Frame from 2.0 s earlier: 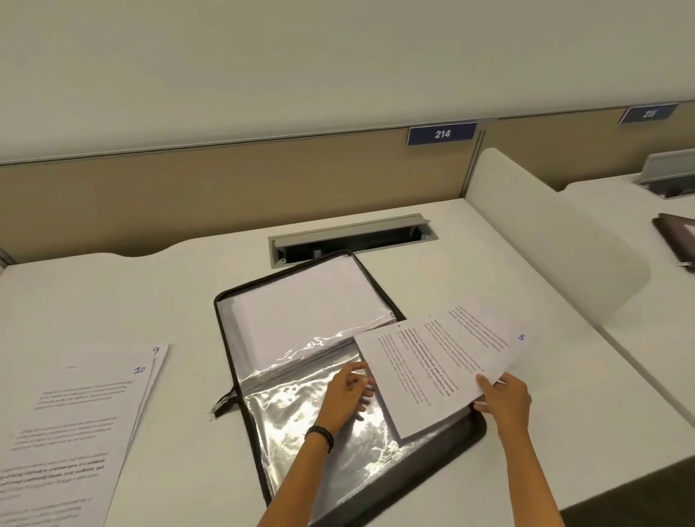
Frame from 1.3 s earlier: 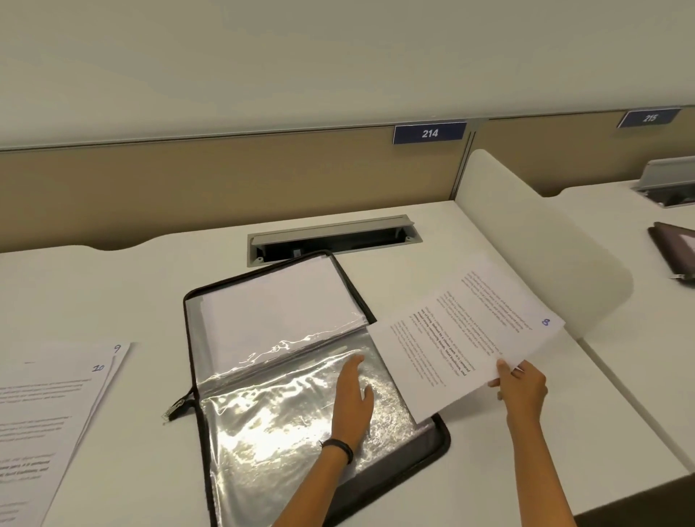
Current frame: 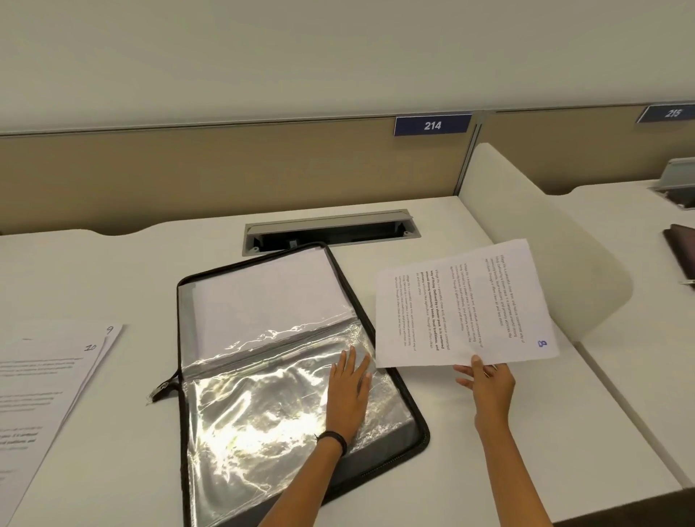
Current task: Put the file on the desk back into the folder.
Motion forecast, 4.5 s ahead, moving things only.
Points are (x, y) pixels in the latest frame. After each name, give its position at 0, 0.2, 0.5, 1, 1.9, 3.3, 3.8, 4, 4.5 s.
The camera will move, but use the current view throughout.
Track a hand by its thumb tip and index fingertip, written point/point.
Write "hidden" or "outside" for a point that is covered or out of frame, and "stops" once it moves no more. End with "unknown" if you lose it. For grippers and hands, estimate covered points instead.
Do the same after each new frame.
printed sheet numbered 8: (462, 309) (463, 307) (446, 318) (447, 339) (440, 352) (444, 361) (445, 352) (440, 351) (436, 357)
left hand: (371, 372)/(368, 347) (371, 370)/(367, 348) (367, 367)/(363, 345) (379, 377)/(371, 349) (367, 366)/(371, 364) (373, 351)/(356, 324) (359, 346)/(359, 347) (356, 339)/(355, 340) (361, 348)/(360, 339)
right hand: (475, 356)/(481, 346) (477, 357)/(485, 344) (469, 362)/(472, 351) (465, 382)/(471, 360) (448, 368)/(465, 345) (371, 323)/(371, 318) (368, 331)/(371, 324) (363, 333)/(365, 323) (368, 312)/(364, 308)

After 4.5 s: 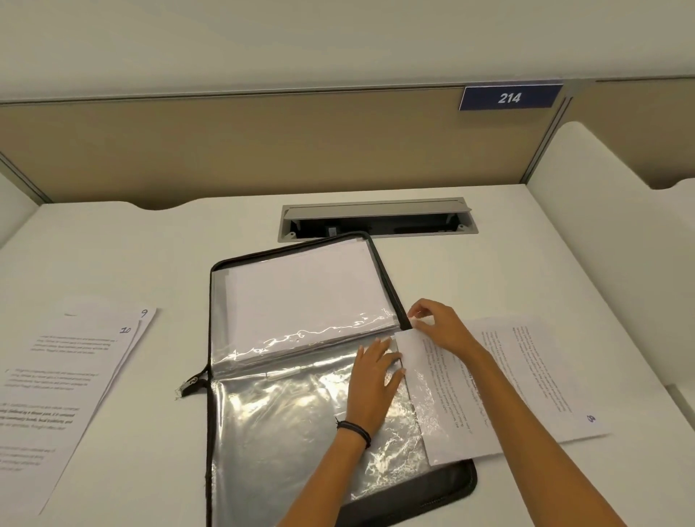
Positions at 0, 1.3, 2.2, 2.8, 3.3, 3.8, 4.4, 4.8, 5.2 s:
printed sheet numbered 8: (491, 387) (469, 386) (417, 396) (417, 389) (388, 398) (345, 408) (327, 412) (328, 411) (325, 370)
clear plastic sleeve: (324, 426) (324, 426) (324, 426) (332, 422) (334, 419) (333, 418) (325, 420) (325, 416) (320, 374)
left hand: (402, 364)/(401, 352) (389, 372)/(383, 350) (294, 371)/(289, 353) (231, 404)/(206, 382) (237, 396)/(206, 379) (207, 428)/(210, 393) (210, 428)/(208, 401) (204, 410)/(206, 397) (191, 390)/(203, 391)
right hand: (412, 322)/(409, 317) (519, 349)/(532, 346) (490, 361)/(485, 352) (497, 364)/(491, 360) (463, 367)/(459, 362) (418, 372)/(415, 366) (415, 351)/(406, 377) (414, 379)/(414, 392) (422, 350)/(415, 353)

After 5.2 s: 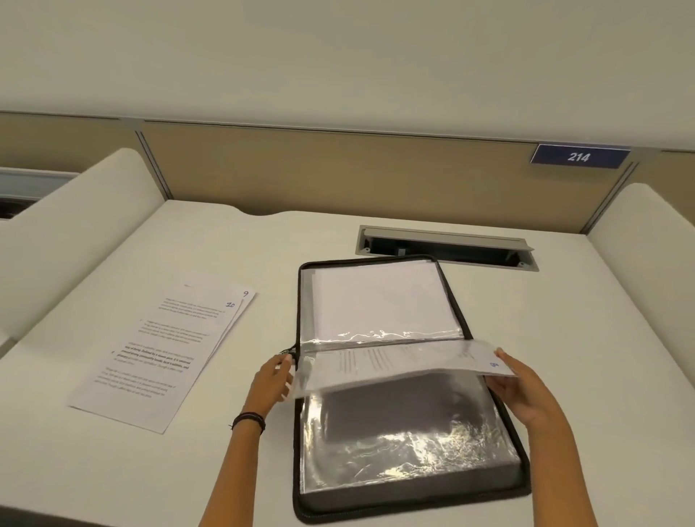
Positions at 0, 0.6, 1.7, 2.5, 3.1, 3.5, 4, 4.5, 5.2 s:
printed sheet numbered 8: (397, 363) (387, 305) (372, 299) stops
printed sheet numbered 9: (247, 298) (247, 298) (247, 298) (247, 298) (243, 305) (241, 302) (238, 306) (254, 312) (316, 279)
clear plastic sleeve: (395, 364) (384, 305) (364, 300) stops
left hand: (290, 356)/(295, 361) (298, 337)/(289, 324) (216, 369)/(204, 347) (197, 358)/(202, 353) (199, 360)/(204, 354) (198, 359)/(203, 353) (197, 359)/(203, 355) (180, 354)/(193, 344) (241, 318)/(249, 317)
right hand: (493, 353)/(486, 355) (463, 320)/(467, 307) (371, 361)/(374, 344) (254, 350)/(250, 328) (223, 334)/(220, 341) (217, 336)/(215, 342) (228, 331)/(223, 338) (270, 315)/(268, 317) (334, 296)/(335, 295)

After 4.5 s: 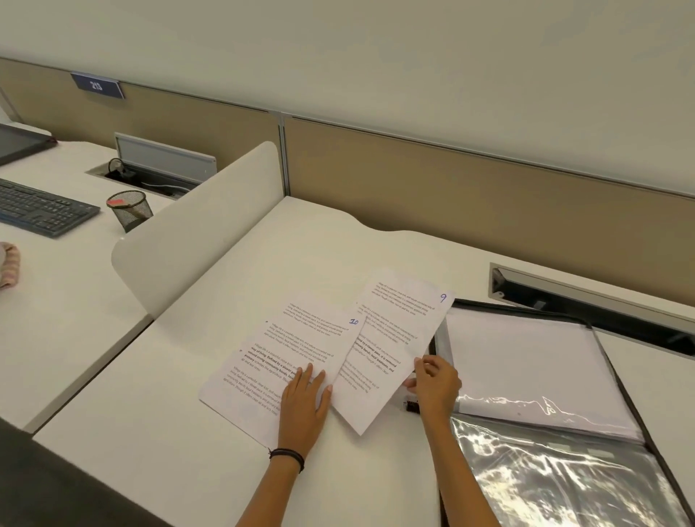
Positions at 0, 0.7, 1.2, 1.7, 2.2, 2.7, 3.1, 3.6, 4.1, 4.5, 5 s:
printed sheet numbered 9: (386, 346) (473, 331) (520, 367) (576, 427) outside outside outside outside outside outside outside
left hand: (329, 387)/(321, 367) (403, 365)/(394, 357) (455, 398)/(445, 368) (496, 426)/(486, 399) (591, 488)/(586, 451) outside/(643, 468) (662, 519)/(627, 489) outside/(653, 469) outside/(658, 472) (676, 518)/(639, 487) outside/(650, 489)
right hand: (418, 361)/(417, 363) (524, 368)/(524, 368) (589, 424)/(587, 420) (660, 491)/(677, 476) outside outside outside outside outside outside outside

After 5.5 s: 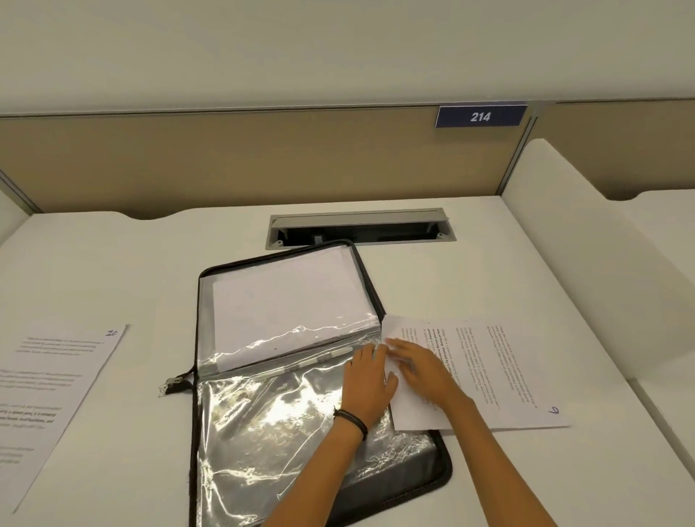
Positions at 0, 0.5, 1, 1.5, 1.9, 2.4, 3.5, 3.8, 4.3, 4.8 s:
printed sheet numbered 9: (472, 372) (472, 372) (477, 379) (472, 374) (465, 377) (462, 377) (376, 393) (350, 401) (322, 405) (316, 409)
clear plastic sleeve: (309, 429) (313, 425) (313, 426) (314, 427) (313, 428) (316, 428) (319, 419) (316, 417) stops
left hand: (393, 374)/(386, 356) (380, 345)/(380, 355) (376, 335)/(377, 340) (380, 333)/(381, 341) (375, 340)/(377, 345) (338, 345)/(341, 338) (218, 409)/(203, 401) (212, 416)/(201, 412) stops
right hand: (398, 362)/(383, 346) (396, 328)/(388, 308) (386, 335)/(384, 333) (381, 337)/(389, 330) (451, 326)/(446, 318) (509, 349)/(519, 337) (442, 366)/(445, 361) (416, 368)/(418, 365) (388, 374)/(390, 372) (392, 353)/(387, 381)

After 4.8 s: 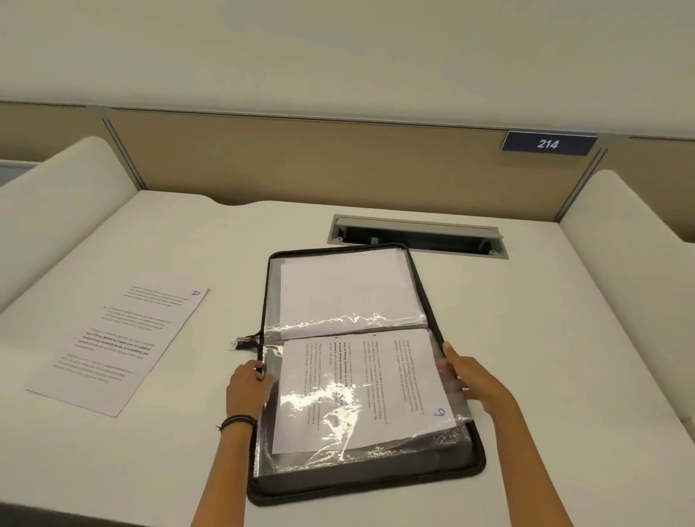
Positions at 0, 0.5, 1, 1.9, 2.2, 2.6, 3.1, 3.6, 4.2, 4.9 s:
printed sheet numbered 9: (361, 387) (359, 368) (356, 311) (342, 287) stops
printed sheet numbered 10: (124, 340) (124, 340) (124, 340) (124, 340) (124, 340) (132, 346) (147, 346) (150, 343) (240, 326) (349, 343)
clear plastic sleeve: (358, 391) (358, 370) (353, 311) (338, 288) stops
left hand: (270, 375)/(263, 366) (266, 363)/(263, 359) (243, 319)/(252, 319) (210, 340)/(212, 328) (178, 343)/(166, 323) (176, 339)/(162, 326) (171, 336)/(177, 338) (197, 350)/(192, 351) (275, 320)/(279, 317) (385, 370)/(383, 371)
right hand: (441, 344)/(431, 371) (440, 346)/(434, 352) (453, 307)/(433, 303) (346, 328)/(354, 310) (330, 349)/(325, 335) (330, 355)/(324, 339) (325, 353)/(318, 339) (331, 351)/(323, 336) (352, 355)/(350, 343) (401, 356)/(401, 358)

